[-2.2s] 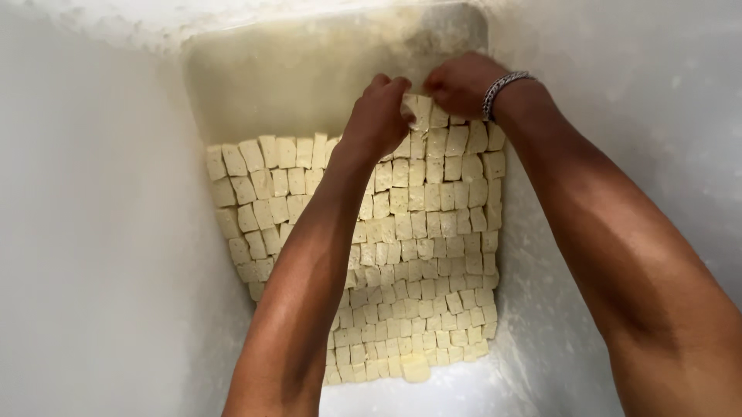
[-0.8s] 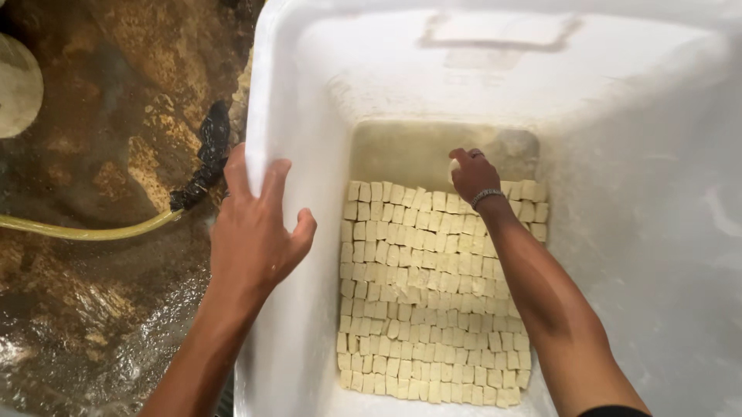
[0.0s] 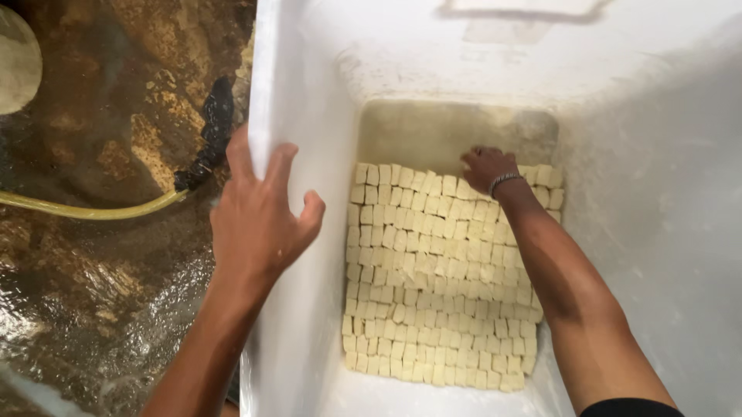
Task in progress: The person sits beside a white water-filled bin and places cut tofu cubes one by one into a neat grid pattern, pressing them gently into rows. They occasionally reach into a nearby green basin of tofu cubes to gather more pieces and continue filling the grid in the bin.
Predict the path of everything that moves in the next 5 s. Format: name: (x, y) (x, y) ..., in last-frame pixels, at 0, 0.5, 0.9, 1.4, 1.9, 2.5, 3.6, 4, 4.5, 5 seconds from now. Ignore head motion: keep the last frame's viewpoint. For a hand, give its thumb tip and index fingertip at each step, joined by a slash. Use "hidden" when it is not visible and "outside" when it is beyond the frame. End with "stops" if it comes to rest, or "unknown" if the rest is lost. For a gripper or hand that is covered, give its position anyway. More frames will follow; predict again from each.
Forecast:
handful of tofu cubes: hidden hidden hidden hidden hidden (691, 346) (669, 339) (677, 346) (698, 344) (716, 360)
left hand: (303, 198)/(286, 152) (362, 189)/(355, 162) outside (663, 288)/(652, 250) (703, 287)/(667, 258) (710, 294)/(677, 281) (700, 276)/(655, 278) (704, 280)/(663, 286) (735, 272)/(699, 274) outside
right hand: (465, 169)/(461, 155) outside outside (731, 357)/(730, 354) (727, 347)/(712, 341) outside/(711, 334) outside/(721, 334) outside/(731, 338) outside outside

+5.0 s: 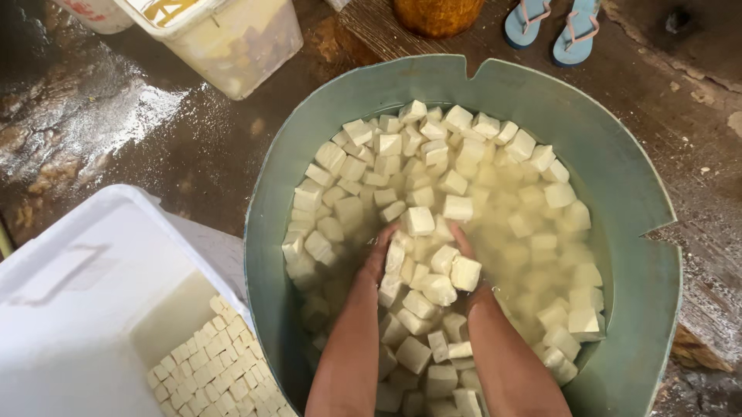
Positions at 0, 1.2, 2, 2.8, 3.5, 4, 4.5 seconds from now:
handful of tofu cubes: (425, 266) (275, 261) (294, 415) hidden hidden hidden hidden
left hand: (402, 214)/(422, 221) (211, 244)/(228, 245) (251, 403)/(267, 408) (361, 216)/(331, 202) (379, 212)/(355, 213) (374, 211)/(376, 210) (377, 213)/(381, 222)
right hand: (453, 224)/(421, 230) (286, 222)/(260, 226) (281, 375)/(294, 378) (484, 230)/(502, 239) (479, 237)/(487, 244) (455, 223)/(441, 226) (469, 224)/(452, 223)

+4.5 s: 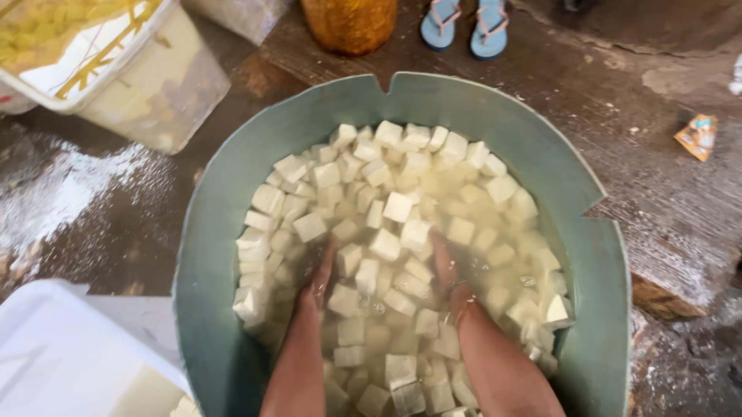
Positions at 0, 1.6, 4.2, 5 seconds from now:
handful of tofu cubes: (386, 261) (297, 262) outside outside
left hand: (339, 239)/(346, 246) (258, 213)/(282, 203) unknown
right hand: (431, 230)/(416, 231) (327, 184)/(297, 192) unknown

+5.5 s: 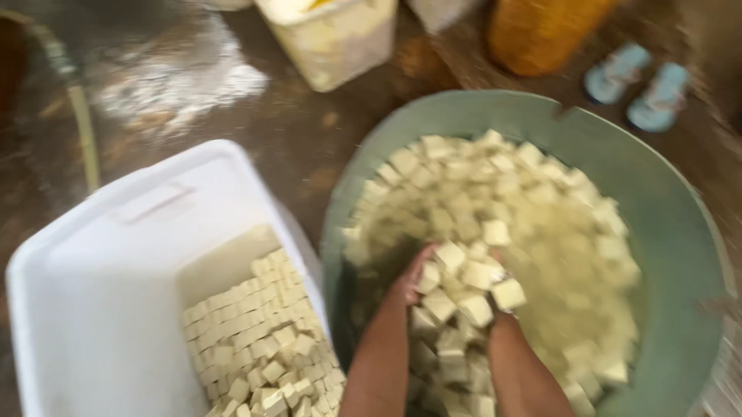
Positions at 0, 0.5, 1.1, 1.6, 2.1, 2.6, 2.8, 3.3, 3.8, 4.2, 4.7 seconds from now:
handful of tofu cubes: (464, 284) (482, 240) (302, 256) (304, 360) (279, 365) (279, 365) (279, 365) hidden hidden hidden hidden
right hand: (506, 242)/(472, 233) (539, 223)/(487, 207) (309, 249)/(271, 248) (252, 318)/(260, 320) (360, 245)/(356, 226) (530, 258)/(544, 263) (509, 260)/(529, 254) (517, 243)/(502, 252) (517, 240)/(495, 237) (516, 239)/(495, 236) (509, 236)/(490, 233)

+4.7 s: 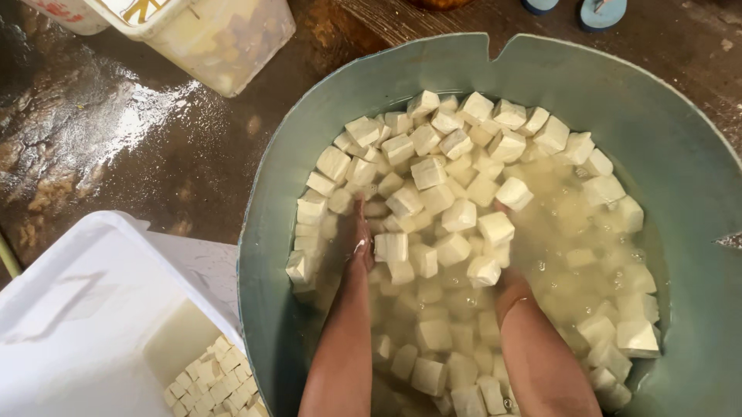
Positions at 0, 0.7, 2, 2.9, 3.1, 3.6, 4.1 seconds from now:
handful of tofu cubes: (438, 232) (438, 238) (335, 340) outside outside stops
left hand: (360, 194)/(366, 199) (389, 210)/(379, 190) (298, 210)/(310, 190) (275, 399)/(287, 408) (227, 352)/(236, 342) (374, 249)/(353, 236) (389, 236)/(370, 256)
right hand: (485, 196)/(464, 198) (478, 196)/(457, 197) (386, 172)/(341, 171) (303, 377)/(309, 388) (250, 378)/(263, 345) (504, 219)/(508, 217) (475, 239)/(469, 246)

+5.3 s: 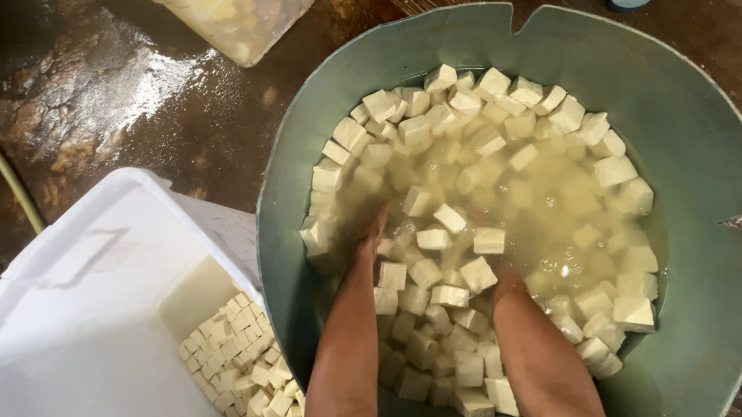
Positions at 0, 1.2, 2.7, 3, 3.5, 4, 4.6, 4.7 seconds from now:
handful of tofu cubes: (438, 261) (446, 231) (288, 395) stops
small bunch of tofu cubes: hidden hidden (330, 302) (330, 302) (354, 297) (347, 310) (350, 306) (330, 295)
left hand: (391, 198)/(379, 208) (409, 180)/(410, 185) (259, 384)/(272, 388) (177, 382)/(174, 370) (36, 391)/(36, 383) outside (58, 379)/(20, 386) (55, 374)/(7, 385)
right hand: (472, 206)/(454, 208) (484, 181)/(448, 172) (307, 361)/(320, 365) (338, 321)/(332, 304) (362, 302)/(362, 283) (346, 312)/(354, 295) (351, 308)/(357, 291) (333, 297)/(339, 279)

